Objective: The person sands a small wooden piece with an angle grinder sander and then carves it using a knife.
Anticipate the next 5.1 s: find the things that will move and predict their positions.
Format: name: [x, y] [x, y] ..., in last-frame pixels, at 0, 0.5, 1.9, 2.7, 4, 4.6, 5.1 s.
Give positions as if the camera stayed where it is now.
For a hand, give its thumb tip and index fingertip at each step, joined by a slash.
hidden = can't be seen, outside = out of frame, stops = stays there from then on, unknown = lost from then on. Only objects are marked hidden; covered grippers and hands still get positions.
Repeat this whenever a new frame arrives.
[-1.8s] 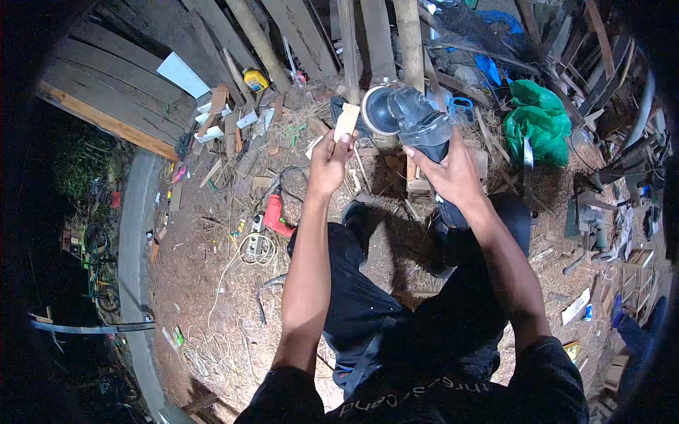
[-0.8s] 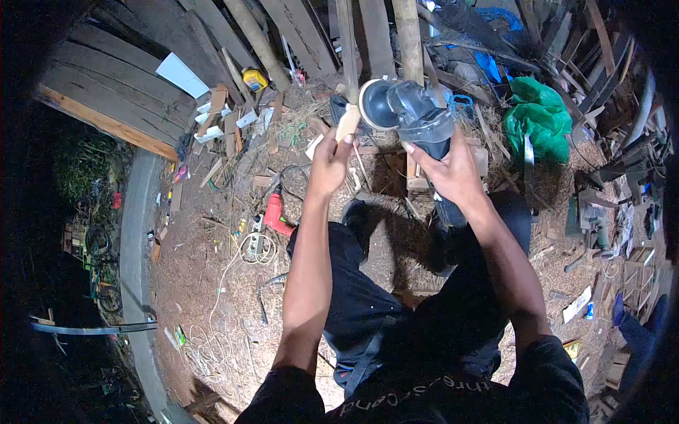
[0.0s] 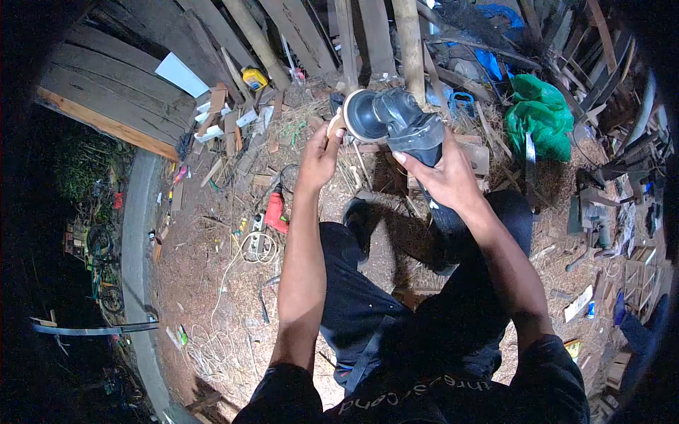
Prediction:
small light wooden piece: [335, 125] [332, 124] [332, 124] [327, 122] [317, 123] [322, 124] [324, 128]
dark angle grinder with sanding disc: [418, 142] [425, 139] [420, 141] [418, 142] [431, 134] [419, 141] [415, 144]
left hand: [341, 131]/[345, 128] [335, 131]/[338, 123] [336, 132]/[338, 127] [329, 133]/[335, 131] [302, 125]/[313, 118] [306, 122]/[319, 118] [307, 124]/[321, 121]
right hand: [405, 157]/[423, 134] [409, 153]/[425, 126] [402, 157]/[421, 131] [404, 157]/[423, 131] [413, 143]/[431, 122] [403, 150]/[414, 125] [401, 155]/[410, 131]

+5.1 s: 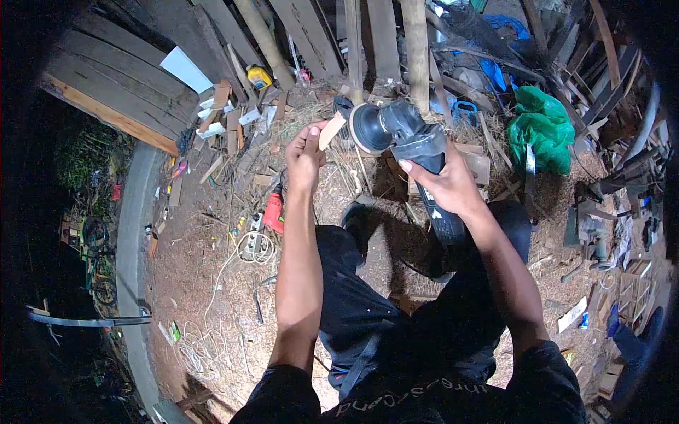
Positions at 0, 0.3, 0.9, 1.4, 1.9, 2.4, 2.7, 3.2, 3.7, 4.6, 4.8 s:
small light wooden piece: [331, 131] [329, 131] [322, 127] [332, 129] [342, 150] [409, 201] [400, 229] [333, 186] [307, 154] [288, 194] [291, 195]
dark angle grinder with sanding disc: [421, 153] [421, 151] [437, 143] [439, 149] [441, 135] [420, 135] [409, 144] [379, 157] [333, 135] [300, 164] [300, 170]
left hand: [314, 126]/[328, 124] [314, 126]/[328, 124] [317, 131]/[326, 130] [338, 143]/[336, 133] [369, 158]/[358, 152] [414, 216]/[409, 182] [389, 226]/[404, 197] [347, 197]/[331, 178] [313, 156]/[323, 161] [291, 190]/[296, 197] [295, 192]/[297, 198]
right hand: [407, 163]/[417, 139] [405, 163]/[414, 139] [417, 143]/[428, 132] [419, 154]/[433, 136] [423, 127]/[431, 122] [407, 112]/[409, 116] [394, 124]/[398, 126] [364, 136]/[366, 135] [328, 113]/[328, 112] [292, 160]/[299, 160] [297, 169]/[302, 169]

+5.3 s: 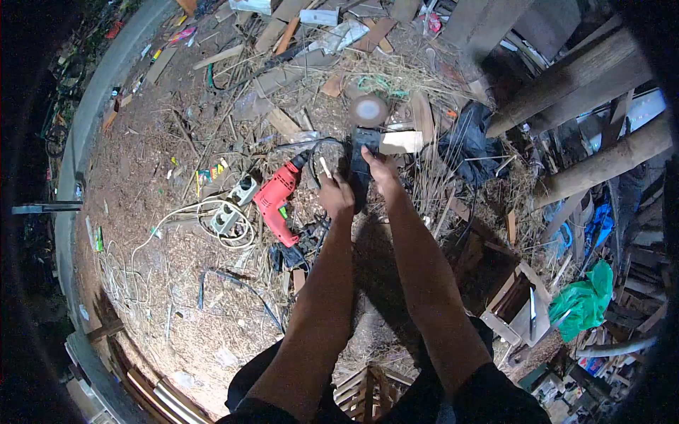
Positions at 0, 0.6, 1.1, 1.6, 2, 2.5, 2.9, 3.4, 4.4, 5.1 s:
small light wooden piece: [327, 170] [375, 155] hidden hidden hidden hidden hidden hidden hidden hidden
left hand: [336, 172]/[330, 178] [352, 147]/[382, 167] unknown
right hand: [361, 147]/[366, 146] [407, 152]/[409, 150] unknown

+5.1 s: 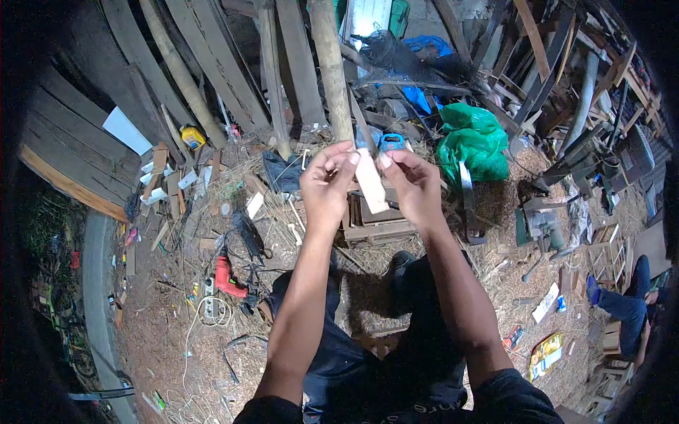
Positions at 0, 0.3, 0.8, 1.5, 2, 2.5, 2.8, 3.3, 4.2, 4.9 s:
small light wooden piece: [370, 181] [349, 181] [340, 158] [341, 147] [321, 158] [327, 148] [333, 157] [337, 162] [344, 169] [348, 165]
dark-handled carving knife: [383, 201] [383, 201] [380, 197] [358, 182] [327, 161] [345, 148] [339, 159] [343, 161] [354, 169] [357, 162]
left hand: [353, 156]/[349, 144] [340, 159]/[350, 158] [337, 148]/[337, 143] [334, 141]/[332, 127] [315, 154]/[320, 131] [330, 154]/[327, 124] [331, 155]/[334, 135] [347, 157]/[344, 137] [357, 169]/[358, 149] [361, 162]/[352, 141]
right hand: [382, 162]/[378, 161] [394, 156]/[394, 158] [395, 204]/[397, 194] [391, 181]/[392, 175] [363, 190]/[342, 163] [370, 181]/[356, 151] [373, 184]/[354, 161] [374, 190]/[354, 161] [386, 193]/[362, 171] [383, 187]/[368, 163]

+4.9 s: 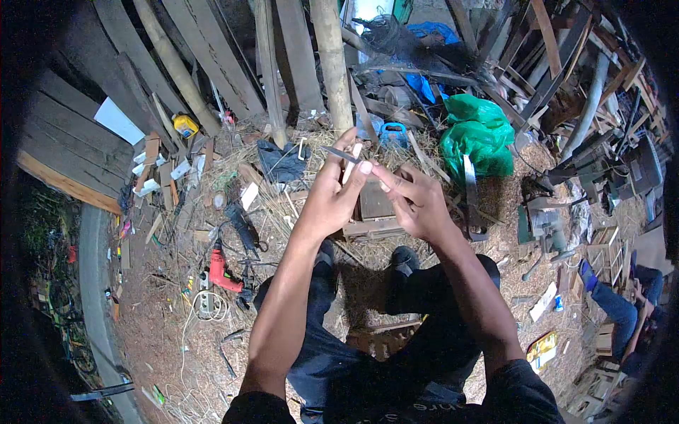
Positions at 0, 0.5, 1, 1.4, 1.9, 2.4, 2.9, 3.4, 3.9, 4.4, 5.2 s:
small light wooden piece: [351, 165] [353, 168] [373, 168] [380, 173] [382, 177] [367, 175] [361, 163] [378, 167] [381, 167] [382, 172] [373, 172]
dark-handled carving knife: [363, 164] [383, 171] [379, 174] [380, 179] [381, 180] [384, 174] [408, 165] [380, 175] [381, 171] [381, 178] [374, 172]
left hand: [366, 164]/[356, 138] [350, 157]/[358, 150] [379, 172]/[378, 150] [384, 182]/[382, 157] [388, 183]/[387, 169] [377, 181]/[375, 169] [373, 167]/[369, 171] [381, 175]/[371, 173] [385, 174]/[375, 174] [388, 183]/[377, 178] [383, 183]/[372, 194]
right hand: [391, 191]/[374, 165] [388, 176]/[401, 181] [388, 179]/[397, 178] [391, 180]/[397, 177] [392, 177]/[398, 176] [396, 181]/[402, 177] [394, 167]/[413, 173] [398, 178]/[399, 166] [398, 177]/[403, 171] [392, 175]/[398, 176] [392, 174]/[395, 173]

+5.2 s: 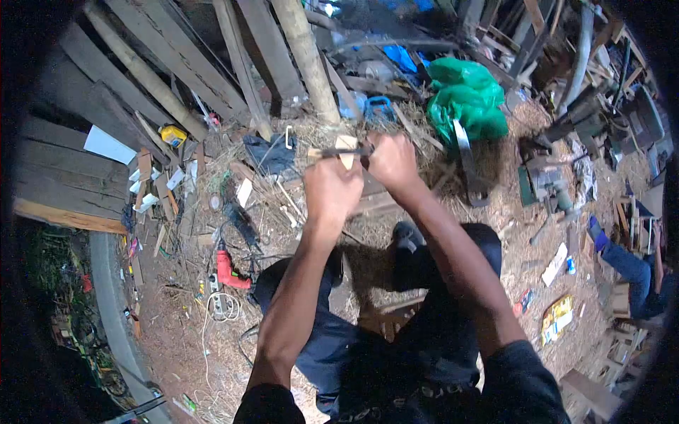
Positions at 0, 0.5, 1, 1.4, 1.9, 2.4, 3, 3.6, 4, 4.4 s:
small light wooden piece: [346, 152] [355, 152] [338, 147] [356, 146] [357, 149] [354, 152] [362, 153] stops
dark-handled carving knife: [351, 151] [362, 149] [363, 148] [357, 149] [357, 150] [357, 152] [390, 140] [365, 154] stops
left hand: [358, 161]/[350, 174] [366, 158]/[356, 164] [347, 152]/[348, 156] [364, 150]/[360, 160] [366, 156]/[363, 165] [362, 162]/[363, 168] [368, 160]/[365, 169] [370, 156]/[365, 159] stops
right hand: [370, 150]/[373, 148] [378, 153]/[382, 151] [379, 153]/[386, 150] [372, 154]/[377, 146] [374, 147]/[378, 144] [377, 152]/[378, 148] [380, 168]/[392, 168] [376, 156]/[379, 152] [378, 156]/[380, 152] [381, 158]/[384, 152]

